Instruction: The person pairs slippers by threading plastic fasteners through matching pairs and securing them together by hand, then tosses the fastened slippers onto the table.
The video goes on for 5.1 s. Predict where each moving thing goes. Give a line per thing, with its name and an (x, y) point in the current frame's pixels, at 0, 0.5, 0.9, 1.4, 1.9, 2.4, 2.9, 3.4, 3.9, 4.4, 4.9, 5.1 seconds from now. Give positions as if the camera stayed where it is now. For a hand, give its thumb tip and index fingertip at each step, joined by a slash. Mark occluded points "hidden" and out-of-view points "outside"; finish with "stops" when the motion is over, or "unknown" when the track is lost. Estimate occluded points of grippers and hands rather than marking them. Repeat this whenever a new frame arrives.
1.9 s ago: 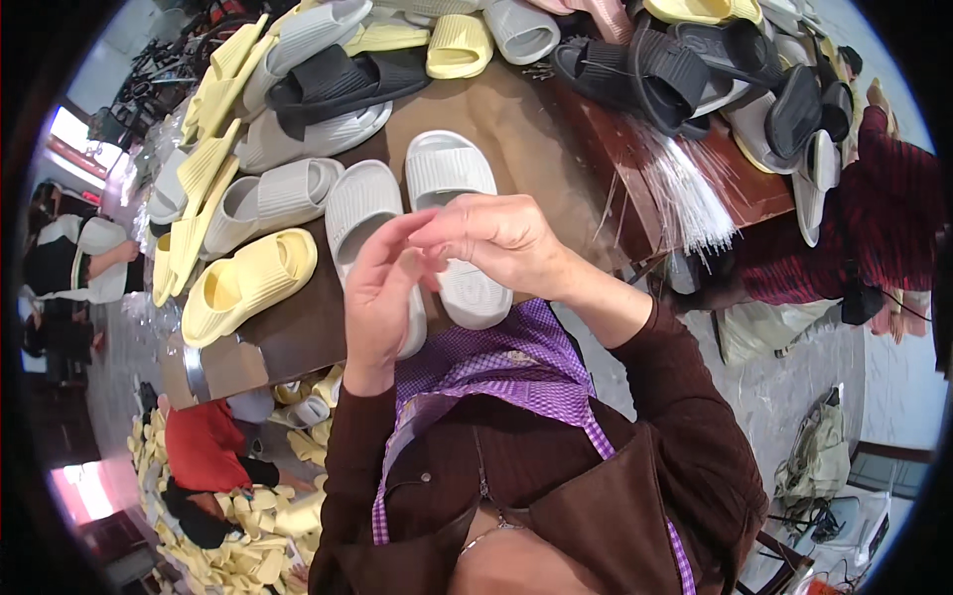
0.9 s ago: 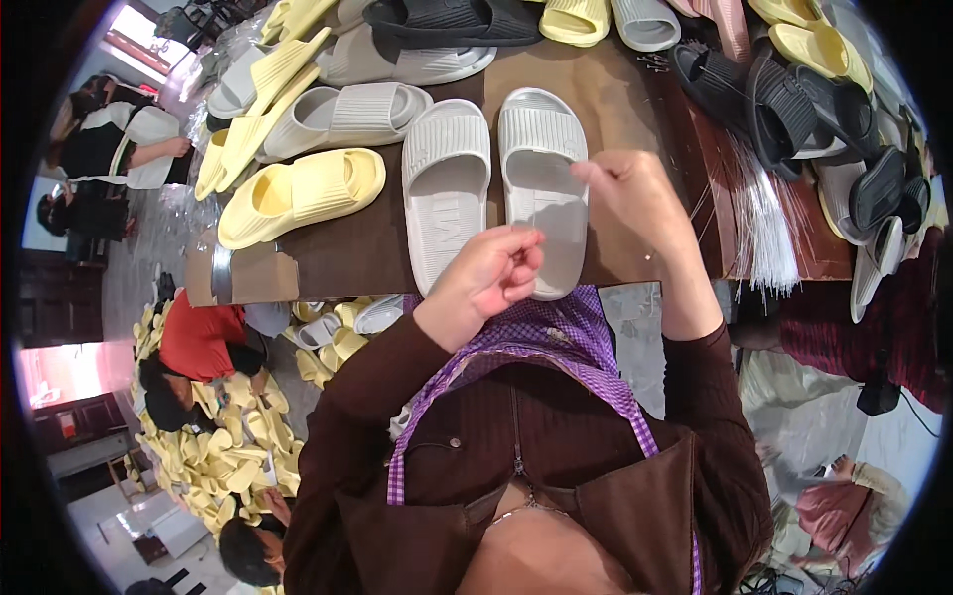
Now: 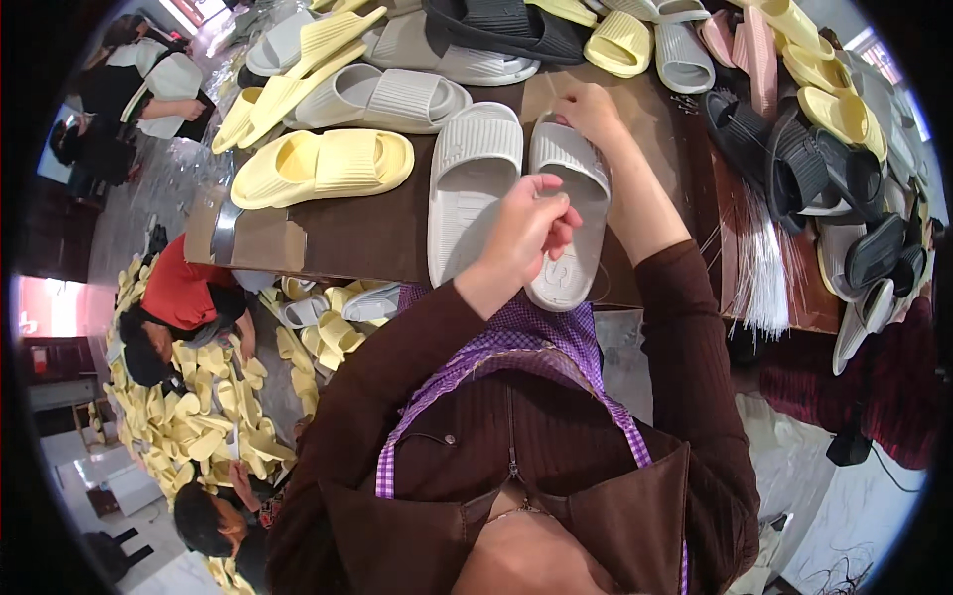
light gray slipper: (469, 190) (469, 190) (469, 190) (469, 190) (475, 184) (476, 187) (484, 184) (492, 203) (498, 200) stops
light gray slipper: (569, 205) (565, 208) (564, 209) (564, 206) (564, 209) (564, 209) (564, 203) (557, 220) stops
thin clear plastic fastener: (548, 161) (526, 181) (520, 187) (501, 134) (484, 91) (506, 74) (527, 58) (541, 88) (559, 85) (548, 96) stops
left hand: (563, 195)/(568, 196) (502, 223)/(517, 197) (458, 203)/(474, 187) (485, 180)/(491, 189) (502, 164)/(509, 163) (502, 163)/(508, 159) (506, 164)/(513, 156) (539, 113)/(536, 104) (542, 104)/(543, 107) (538, 94)/(539, 97) stops
right hand: (551, 105)/(557, 104) (556, 106)/(562, 103) (557, 110)/(561, 107) (545, 108)/(544, 105) (498, 103)/(504, 113) (515, 102)/(518, 110) (536, 75)/(530, 74) (548, 89)/(542, 88) (575, 95)/(567, 89) (563, 106)/(563, 104) stops

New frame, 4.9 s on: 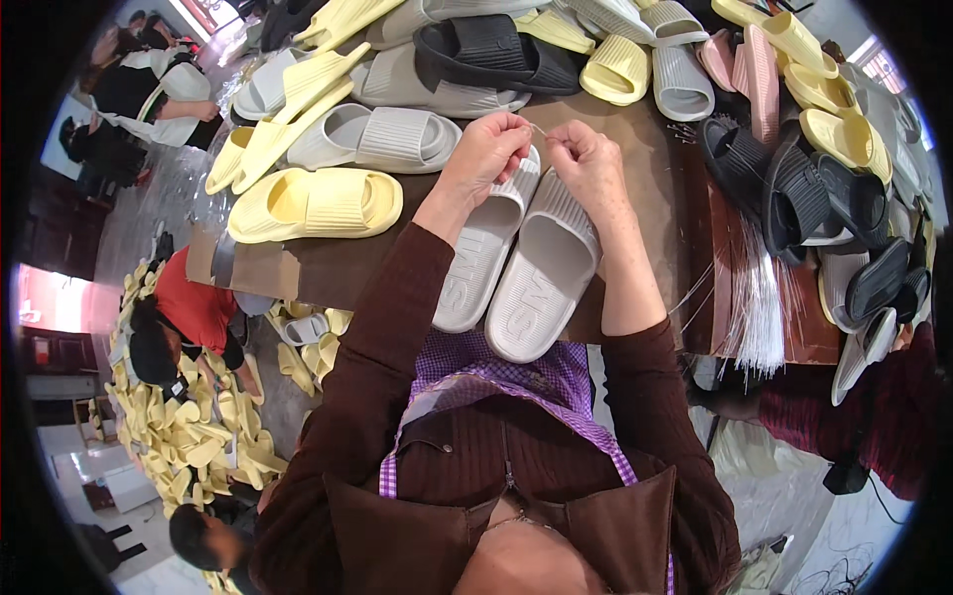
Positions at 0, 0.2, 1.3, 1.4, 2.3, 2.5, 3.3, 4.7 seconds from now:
light gray slipper: (485, 238) (486, 238) (476, 230) (476, 230) (729, 45) (832, 12) hidden hidden
light gray slipper: (546, 263) (545, 263) (558, 257) (548, 257) (770, 67) hidden hidden hidden
light gray slipper: hidden hidden outside outside outside outside outside (449, 183)
light gray slipper: hidden hidden (580, 2) (580, 2) (580, 2) (580, 2) (580, 2) (557, 182)
left hand: (530, 129)/(532, 132) (531, 128)/(532, 133) (436, 235)/(422, 207) (434, 277)/(420, 242) (473, 232)/(483, 218) (471, 236)/(483, 229) (482, 236)/(492, 232) (387, 197)/(411, 179)
right hand: (553, 142)/(553, 138) (554, 143)/(554, 139) (601, 262)/(619, 226) (578, 286)/(603, 248) (789, 90)/(772, 75) unknown

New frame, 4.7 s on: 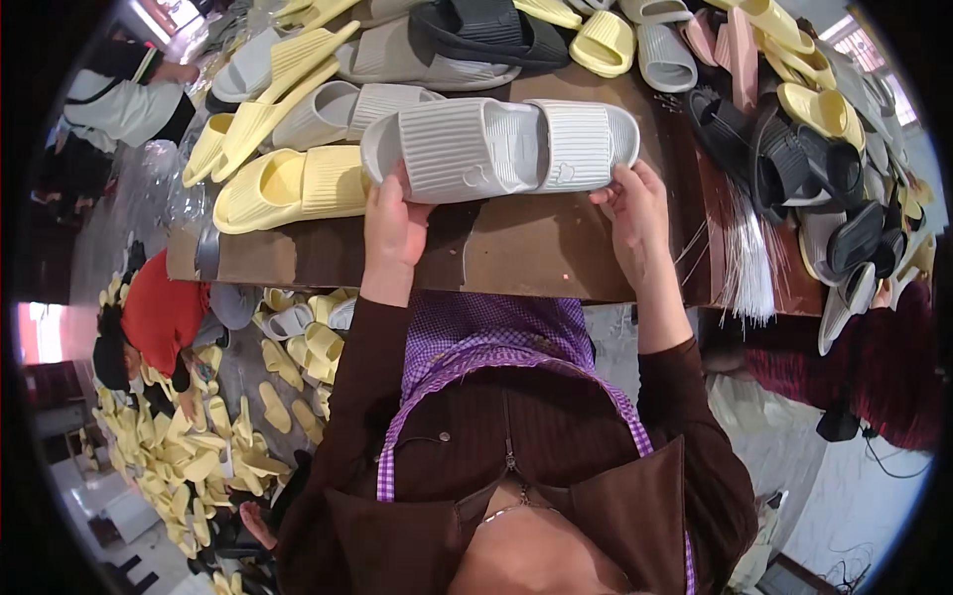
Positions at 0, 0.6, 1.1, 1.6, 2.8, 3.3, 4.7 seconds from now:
light gray slipper: (451, 150) (441, 187) (468, 196) stops
light gray slipper: (558, 147) (577, 181) (560, 189) stops
thin clear plastic fastener: hidden hidden (688, 249) (674, 251) (675, 221) (671, 232) (628, 260)
left hand: (390, 166)/(412, 147) (390, 88)/(396, 83) (442, 153)/(435, 135) (491, 200)/(493, 177) (528, 213)/(536, 204) (541, 221)/(549, 212) (588, 236)/(603, 215)
right hand: (622, 162)/(607, 153) (639, 108)/(630, 95) (716, 240)/(713, 227) (702, 249)/(699, 236) (690, 241)/(694, 229) (689, 237)/(690, 230) (654, 240)/(657, 228)

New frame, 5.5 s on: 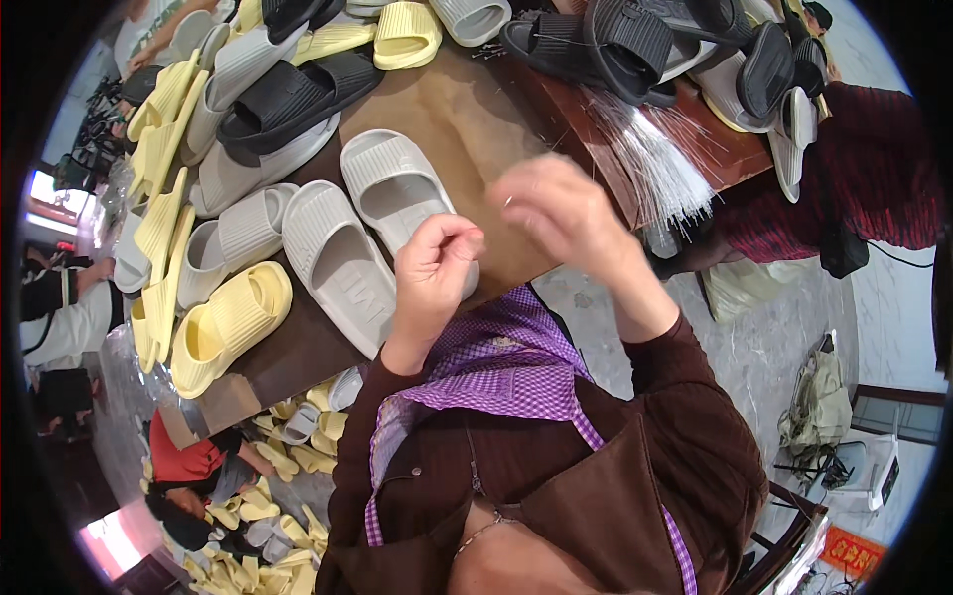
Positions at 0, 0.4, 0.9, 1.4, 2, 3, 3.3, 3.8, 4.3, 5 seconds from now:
light gray slipper: (404, 201) (404, 201) (404, 201) (404, 201) (409, 214) (407, 219) (410, 223) (422, 232) stops
thin clear plastic fastener: (499, 205) (270, 177) (390, 246) (365, 201) (338, 148) hidden hidden (376, 264) (354, 254) (321, 196)
left hand: (473, 240)/(474, 228) (314, 250)/(319, 252) (399, 255)/(399, 270) (405, 186)/(408, 189) (404, 178)/(405, 171) (345, 254)/(353, 239) (380, 279)/(389, 272) (406, 295)/(415, 287) (404, 287)/(416, 282) (349, 239)/(356, 242)
right hand: (509, 234)/(503, 218) (586, 148)/(584, 129) (490, 152)/(481, 141) (375, 121)/(381, 115) (354, 147)/(350, 142) (378, 124)/(380, 123) (372, 133)/(377, 129) (377, 148)/(377, 142) (380, 148)/(379, 143) (356, 145)/(352, 141)

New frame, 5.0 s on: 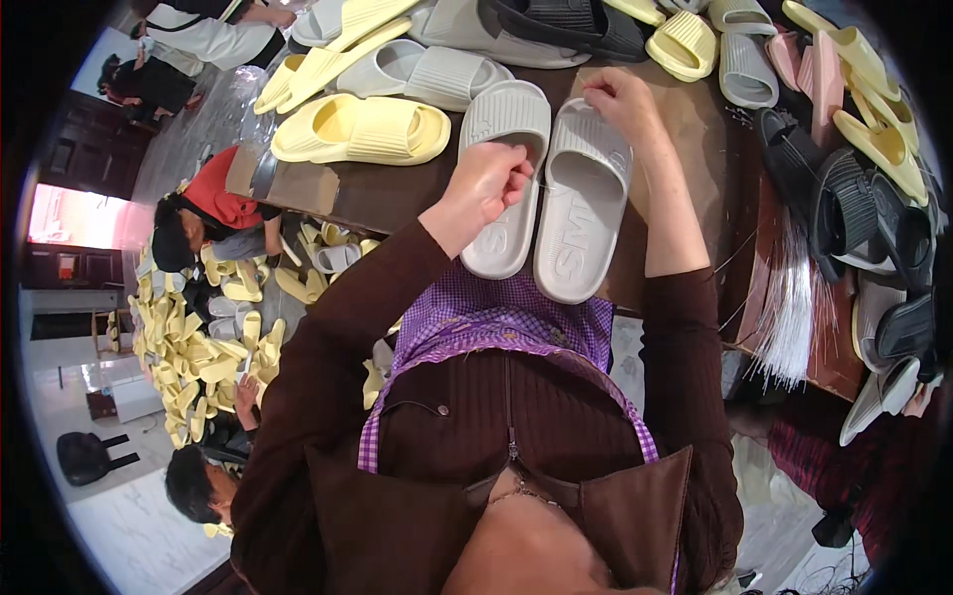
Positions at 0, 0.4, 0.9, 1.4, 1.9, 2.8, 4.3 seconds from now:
light gray slipper: (503, 176) (506, 169) (507, 168) (523, 186) stops
light gray slipper: (584, 201) (585, 202) (588, 198) (593, 216) (594, 215) (594, 224) (592, 227)
thin clear plastic fastener: (531, 103) (537, 70) (566, 61) (593, 84) (600, 72) (599, 83) hidden
left hand: (526, 154)/(529, 160) (533, 142)/(535, 146) (525, 147)/(535, 145) (588, 91)/(594, 86) (590, 72)/(594, 74) (592, 76)/(595, 79) (478, 215)/(471, 181)
right hand: (589, 91)/(587, 86) (547, 82)/(545, 83) (571, 68)/(567, 65) (598, 87)/(594, 80) (610, 83)/(605, 77) (607, 91)/(611, 88) (627, 268)/(646, 253)

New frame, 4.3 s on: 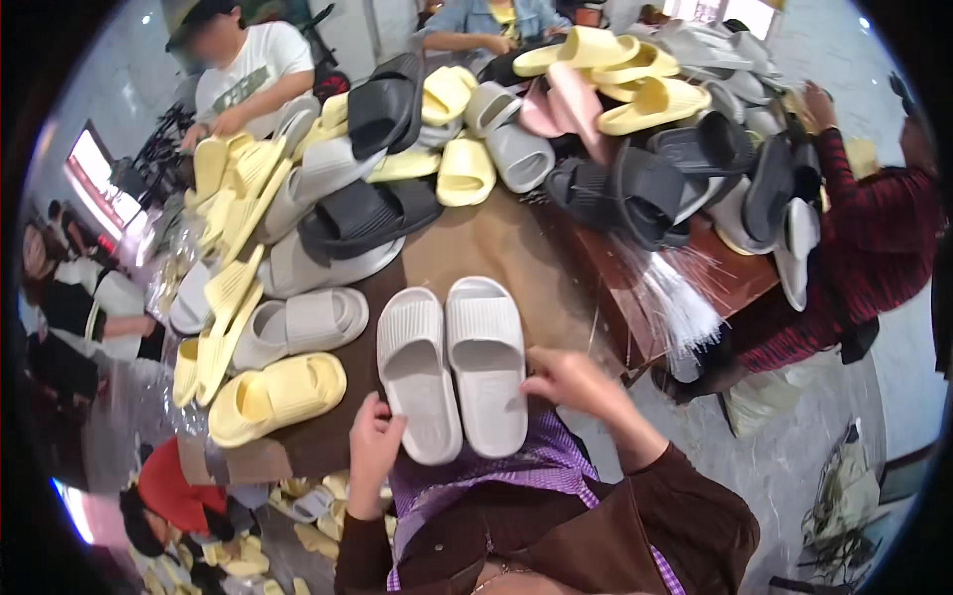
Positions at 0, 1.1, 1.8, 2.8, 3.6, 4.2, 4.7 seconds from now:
light gray slipper: (418, 372) (428, 320) hidden hidden hidden hidden hidden
light gray slipper: (487, 364) (490, 303) hidden hidden hidden hidden hidden
light gray slipper: (518, 155) (518, 155) (518, 155) (520, 145) (486, 168) (512, 207) (525, 151)
light gray slipper: (493, 109) (493, 109) (493, 109) (493, 109) (467, 111) (515, 138) (605, 162)
left hand: (400, 416)/(378, 392) (416, 396)/(413, 375) (83, 182)/(147, 81) (145, 419)/(159, 377) (318, 419)/(328, 412) (355, 421)/(367, 417) (377, 425)/(388, 422)
right hand: (528, 380)/(534, 359) (514, 344)/(500, 324) (689, 52)/(686, 59) (494, 154)/(499, 156) (490, 178)/(483, 181) (536, 231)/(526, 235) (568, 189)/(556, 197)

